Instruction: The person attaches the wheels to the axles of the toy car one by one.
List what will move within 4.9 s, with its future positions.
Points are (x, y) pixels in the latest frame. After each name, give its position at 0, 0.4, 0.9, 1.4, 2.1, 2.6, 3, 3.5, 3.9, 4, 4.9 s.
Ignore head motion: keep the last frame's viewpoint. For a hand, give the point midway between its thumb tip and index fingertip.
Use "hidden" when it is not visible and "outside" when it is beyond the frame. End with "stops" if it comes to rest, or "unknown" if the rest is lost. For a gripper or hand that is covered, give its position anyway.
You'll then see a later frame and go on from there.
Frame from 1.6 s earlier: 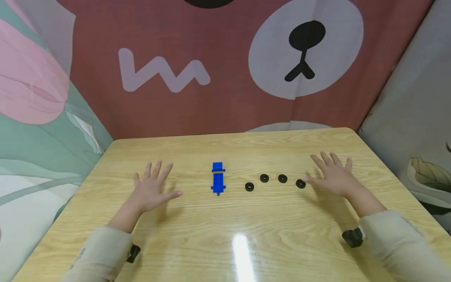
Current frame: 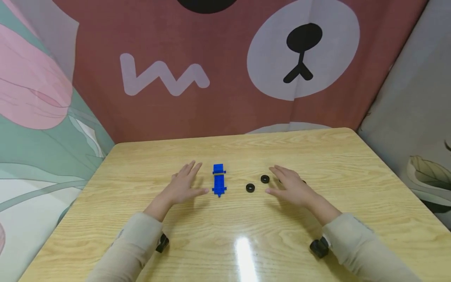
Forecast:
left hand: (206, 175) (210, 177) (214, 179) (217, 180) (221, 179) (222, 179) stops
right hand: (270, 178) (263, 181) (258, 185) (255, 186) (253, 188) (251, 189) (250, 189) (250, 189) (251, 189) (251, 189) (246, 188)

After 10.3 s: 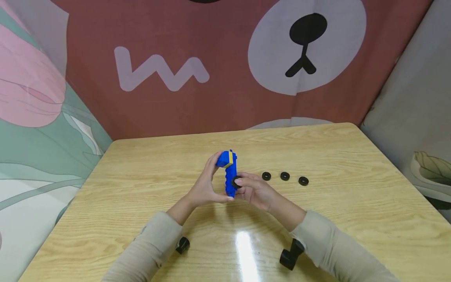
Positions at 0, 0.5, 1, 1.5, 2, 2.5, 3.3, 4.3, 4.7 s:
blue toy truck body: (230, 172) (231, 171) (232, 172) (231, 174) (231, 176) (230, 177) (229, 178) stops
black toy wheel: (237, 183) (236, 183) (237, 184) (234, 184) (234, 186) (233, 187) stops
left hand: (231, 174) (229, 171) (232, 174) (229, 176) (230, 178) (229, 180) stops
right hand: (233, 180) (234, 179) (233, 180) (233, 182) (233, 185) (235, 186) (244, 186) (264, 180) (268, 180)

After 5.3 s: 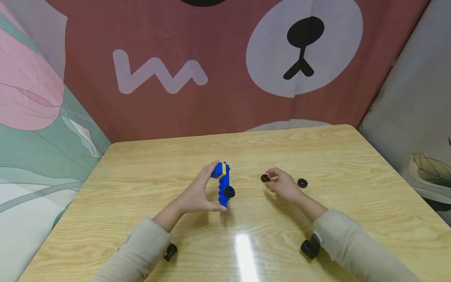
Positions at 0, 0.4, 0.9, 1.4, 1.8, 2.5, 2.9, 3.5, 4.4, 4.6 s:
black toy wheel: (265, 178) (265, 178) (264, 178) (262, 179) (261, 179) (257, 176) (252, 174) (244, 172) (239, 173) (238, 173)
right hand: (268, 178) (267, 177) (267, 178) (265, 180) (263, 180) (259, 177) (254, 177) (245, 174) (241, 174) (240, 175)

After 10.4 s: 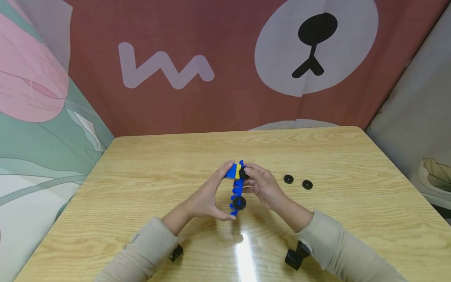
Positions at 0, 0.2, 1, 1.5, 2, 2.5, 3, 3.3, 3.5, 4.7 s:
left hand: (235, 190) (236, 191) (235, 174) (237, 168) (237, 169) (237, 170) (237, 171) (236, 171) (236, 171) (236, 176)
right hand: (243, 169) (242, 170) (243, 171) (239, 172) (239, 171) (238, 171) (239, 173) (238, 173) (239, 173) (238, 178)

